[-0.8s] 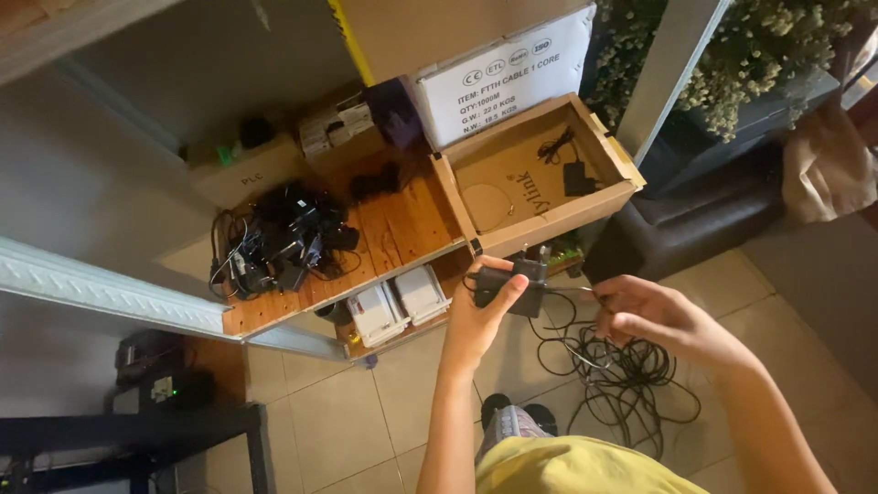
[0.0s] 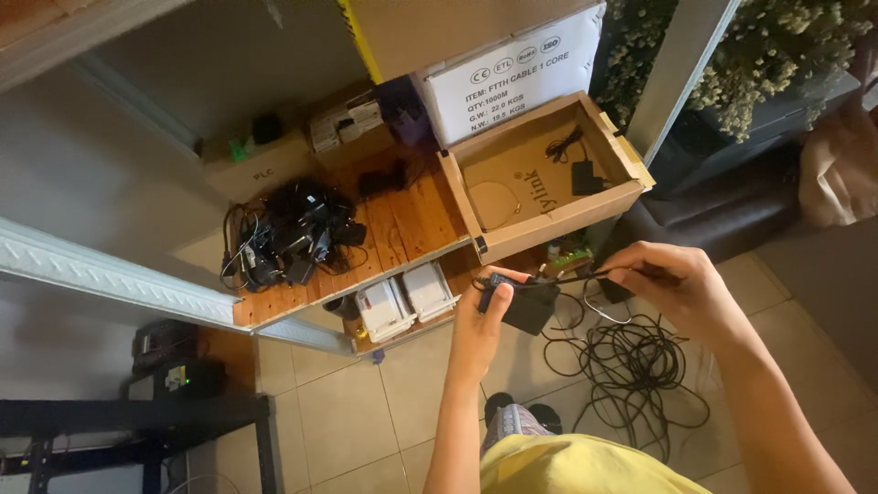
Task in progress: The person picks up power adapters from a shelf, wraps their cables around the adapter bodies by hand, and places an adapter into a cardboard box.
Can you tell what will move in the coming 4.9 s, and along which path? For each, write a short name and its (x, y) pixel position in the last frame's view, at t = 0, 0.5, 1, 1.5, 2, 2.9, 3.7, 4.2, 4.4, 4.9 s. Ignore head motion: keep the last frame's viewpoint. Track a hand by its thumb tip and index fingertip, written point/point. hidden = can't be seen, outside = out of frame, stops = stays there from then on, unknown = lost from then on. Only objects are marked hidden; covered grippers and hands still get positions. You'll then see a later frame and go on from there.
black power adapter with cable: (524, 305) (544, 314) (529, 283) (630, 228) (738, 255) (797, 255) (785, 307) (804, 280) (810, 263) (818, 294)
left hand: (510, 282)/(523, 285) (537, 296)/(541, 293) (489, 267)/(505, 263) (612, 210)/(612, 213) (739, 254)/(730, 228) (801, 265)/(804, 222) (775, 305)/(803, 281) (795, 262)/(804, 245) (791, 257)/(794, 230) (814, 282)/(808, 258)
right hand: (617, 277)/(609, 266) (614, 262)/(608, 257) (549, 296)/(532, 284) (623, 256)/(608, 252) (726, 285)/(707, 275) (813, 303)/(824, 300) outside (852, 302)/(857, 303) (823, 303)/(831, 308) (785, 341)/(783, 334)

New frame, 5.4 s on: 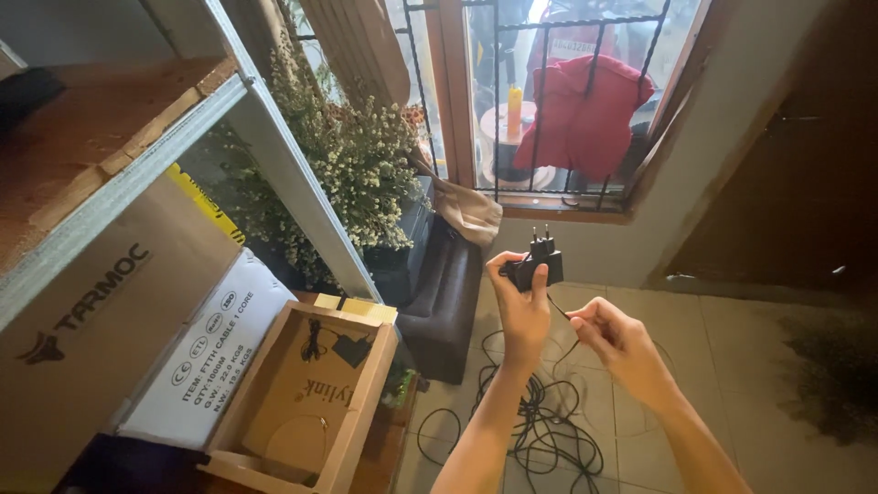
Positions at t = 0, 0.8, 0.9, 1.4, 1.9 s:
black power adapter with cable: (538, 269) (528, 308) (526, 311) (517, 307) (515, 289)
left hand: (542, 267)/(519, 256) (534, 313)/(517, 288) (530, 315)/(513, 290) (516, 305)/(511, 283) (507, 290)/(505, 269)
right hand: (574, 323)/(574, 328) (548, 302)/(558, 299) (541, 300)/(549, 294) (541, 296)/(541, 285) (744, 55)/(700, 141)

